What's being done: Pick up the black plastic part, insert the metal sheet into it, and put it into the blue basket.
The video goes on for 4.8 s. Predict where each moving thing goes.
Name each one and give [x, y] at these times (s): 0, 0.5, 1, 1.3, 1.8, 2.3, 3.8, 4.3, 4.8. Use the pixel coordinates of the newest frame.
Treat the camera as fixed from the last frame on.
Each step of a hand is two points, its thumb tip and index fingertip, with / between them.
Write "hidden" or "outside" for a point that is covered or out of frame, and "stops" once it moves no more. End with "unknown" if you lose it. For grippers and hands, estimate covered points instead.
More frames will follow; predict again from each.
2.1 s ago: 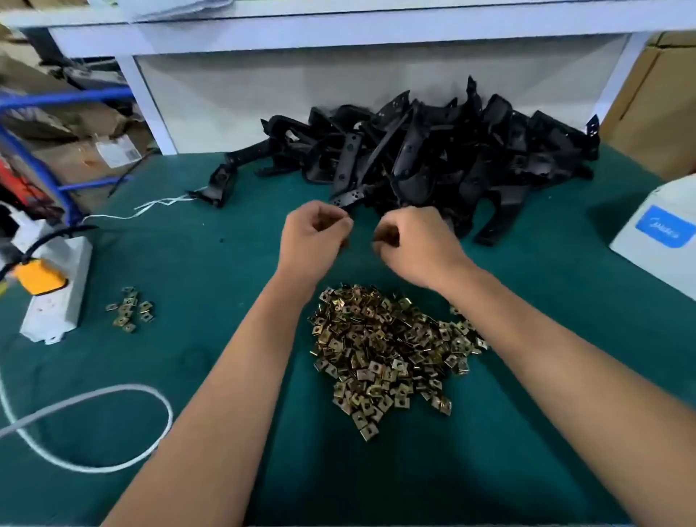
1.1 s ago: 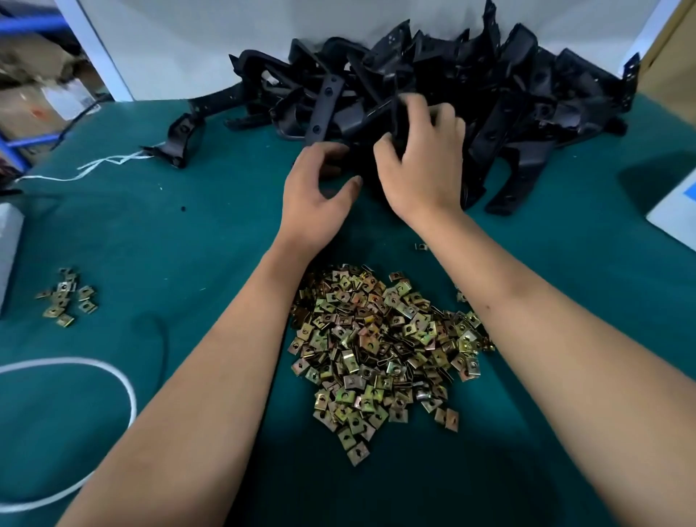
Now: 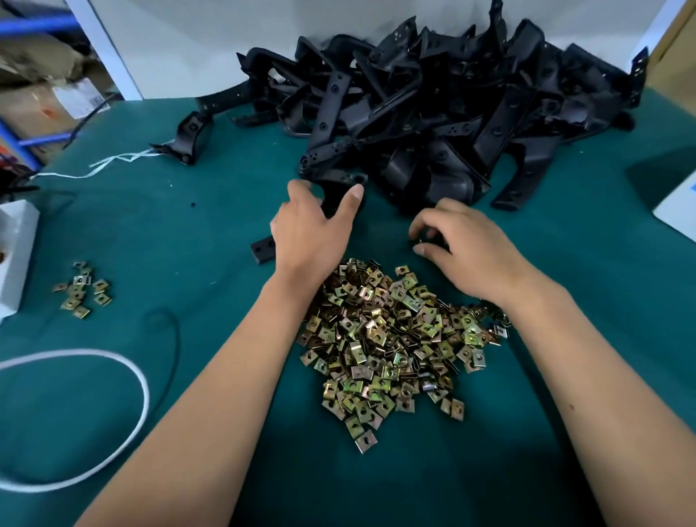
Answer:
black plastic bracket: [329, 193] [356, 213] [365, 221] [363, 226] [372, 226] [373, 230] [358, 228] [367, 226] [377, 229]
brass metal clip: [420, 241] [417, 233] [413, 225] [411, 219] [414, 228] [404, 228] [402, 230] [396, 240] [402, 247]
brass metal clip: hidden hidden hidden hidden hidden hidden [417, 213] [407, 210] [402, 211]
left hand: [356, 183]/[314, 188] [388, 209]/[338, 192] [408, 241]/[359, 198] [406, 241]/[359, 198] [408, 245]/[373, 172] [408, 246]/[373, 169] [388, 225]/[370, 204] [394, 224]/[377, 195] [398, 231]/[388, 175]
right hand: [412, 249]/[411, 239] [413, 246]/[414, 237] [414, 218]/[419, 206] [416, 219]/[413, 209] [416, 226]/[427, 208] [405, 227]/[419, 216] [416, 217]/[413, 208] [412, 213]/[411, 203] [405, 213]/[402, 203]

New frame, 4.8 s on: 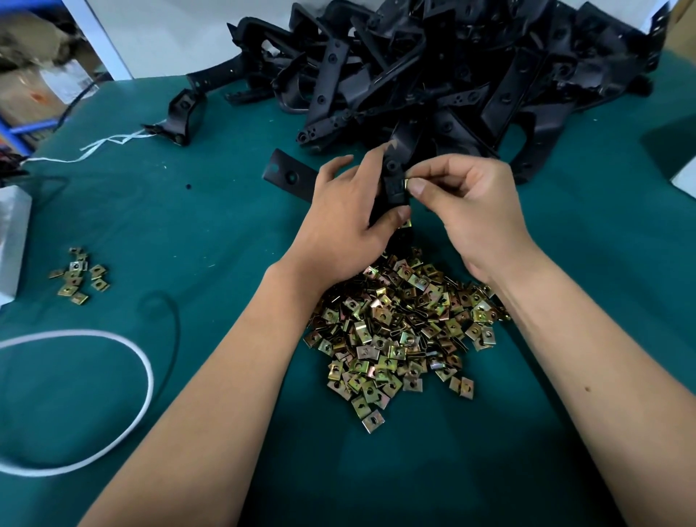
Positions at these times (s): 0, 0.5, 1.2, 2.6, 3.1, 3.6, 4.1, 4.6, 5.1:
black plastic bracket: [383, 193] [385, 192] [325, 170] hidden hidden hidden hidden hidden hidden
black plastic bracket: [190, 97] [190, 97] [190, 97] [190, 97] [190, 97] [190, 97] [198, 86] [266, 60] [299, 131]
left hand: [403, 207]/[391, 147] [408, 209]/[397, 147] [399, 209]/[412, 156] outside [514, 164]/[512, 117] [228, 132]/[202, 127] [240, 118]/[205, 105] [288, 62]/[247, 57] [292, 148]/[302, 141]
right hand: [409, 187]/[407, 176] [413, 186]/[411, 167] [405, 190]/[416, 190] outside [515, 183]/[516, 200] [266, 167]/[260, 158] [270, 133]/[284, 119] [336, 99]/[332, 103] [349, 248]/[350, 240]

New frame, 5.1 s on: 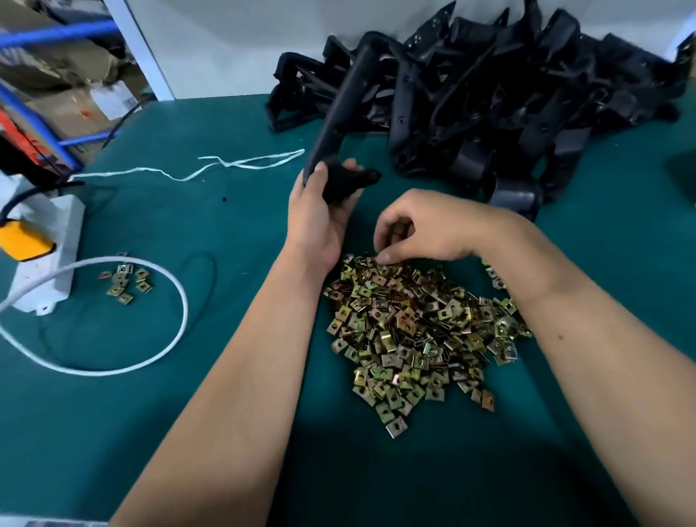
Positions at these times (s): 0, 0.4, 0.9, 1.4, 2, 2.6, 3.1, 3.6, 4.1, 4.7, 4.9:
black plastic bracket: [332, 152] [348, 154] [364, 176] [359, 181] [374, 177] [380, 181] [382, 178] [318, 172] [318, 179] [346, 181] [344, 179]
brass metal clip: hidden [410, 245] [417, 226] [422, 221] [433, 205] [427, 209] [424, 208] [371, 179] [368, 187] [388, 200] [389, 203]
brass metal clip: hidden hidden hidden hidden hidden hidden hidden hidden [384, 258] [410, 220] [415, 214]
left hand: [324, 168]/[333, 161] [349, 166]/[355, 175] [387, 193]/[390, 186] [392, 195]/[386, 176] [409, 205]/[408, 182] [411, 214]/[405, 192] [412, 218]/[410, 193] [364, 190]/[358, 177] [362, 179]/[356, 171] [384, 189]/[367, 174] [384, 192]/[365, 174]
right hand: [374, 262]/[375, 254] [404, 234]/[402, 236] [422, 228]/[409, 213] [425, 218]/[426, 202] [437, 205]/[440, 196] [432, 214]/[436, 202] [431, 211]/[430, 214] [394, 245]/[386, 231] [391, 260]/[381, 254] [416, 220]/[412, 217] [424, 213]/[419, 212]

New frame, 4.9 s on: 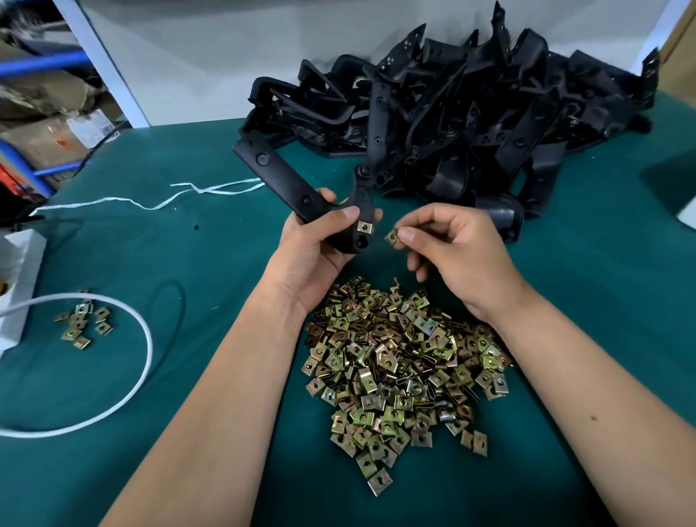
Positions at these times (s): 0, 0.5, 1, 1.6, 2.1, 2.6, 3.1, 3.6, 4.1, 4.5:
black plastic bracket: [315, 204] [328, 203] [347, 211] [352, 214] [365, 212] [355, 210] [375, 212] [428, 190] outside outside
brass metal clip: [364, 227] [373, 229] [391, 248] [392, 253] [410, 250] [401, 237] hidden hidden hidden hidden
brass metal clip: [393, 237] [405, 219] [408, 219] [413, 222] [418, 213] [408, 202] hidden hidden hidden hidden
left hand: [358, 215]/[338, 197] [369, 220]/[350, 193] [389, 240]/[372, 205] [388, 231]/[375, 211] [407, 228]/[403, 223] [394, 225]/[384, 214] [417, 245]/[397, 217] [456, 224]/[450, 196] outside outside
right hand: [402, 235]/[397, 234] [412, 224]/[406, 219] [412, 224]/[410, 214] [414, 228]/[417, 208] [425, 220]/[427, 201] [439, 207]/[421, 208] [415, 215]/[426, 230] [451, 192]/[460, 206] outside outside

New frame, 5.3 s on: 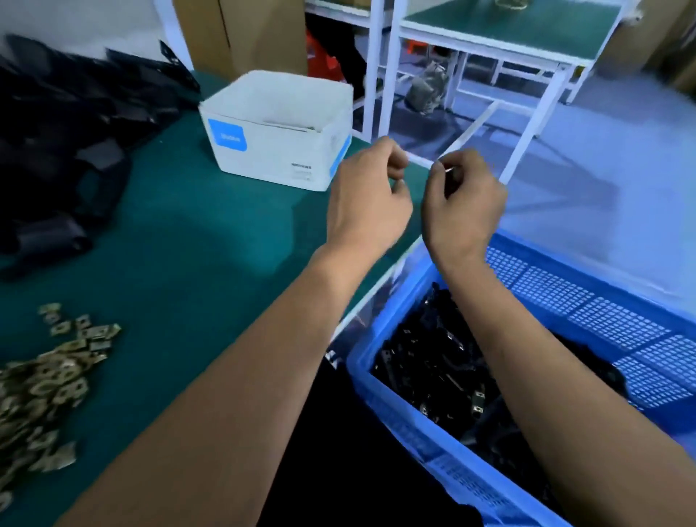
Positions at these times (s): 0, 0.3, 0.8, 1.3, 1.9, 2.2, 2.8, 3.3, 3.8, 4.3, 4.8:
black plastic bracket: [46, 241] [46, 241] outside outside outside outside outside outside outside outside outside
left hand: [389, 186]/[400, 171] [146, 206]/[152, 182] outside outside outside outside outside outside outside outside outside
right hand: [444, 168]/[440, 170] [173, 188]/[165, 187] outside outside outside outside outside outside outside outside outside

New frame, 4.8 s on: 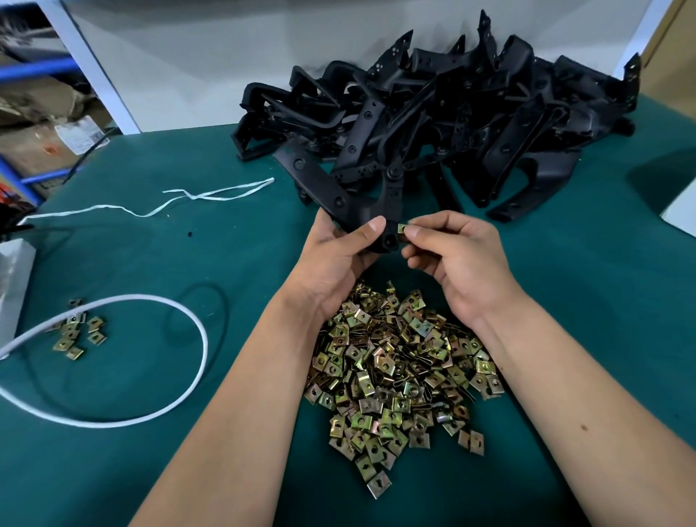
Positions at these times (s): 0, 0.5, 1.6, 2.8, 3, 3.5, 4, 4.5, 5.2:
black plastic bracket: [348, 206] [349, 203] [288, 205] [319, 217] [317, 217] [317, 218] [317, 217] [323, 219] [333, 222]
brass metal clip: [401, 228] [400, 231] [344, 212] [363, 246] [361, 245] [363, 246] [364, 246] [368, 251] [376, 257]
brass metal clip: hidden hidden hidden [392, 248] [384, 254] [401, 238] [398, 236] [397, 228] [397, 223]
left hand: [382, 225]/[369, 206] [384, 228]/[378, 211] [336, 209]/[313, 195] [364, 213]/[337, 224] [361, 211]/[339, 218] [362, 211]/[346, 210] [363, 213]/[342, 217] [369, 216]/[344, 224] [378, 224]/[355, 230]
right hand: [405, 234]/[408, 229] [401, 235]/[401, 227] [345, 292]/[354, 286] [399, 252]/[386, 242] [391, 248]/[389, 245] [406, 233]/[395, 229] [406, 246]/[392, 223] [403, 234]/[399, 225] [404, 223]/[399, 232]

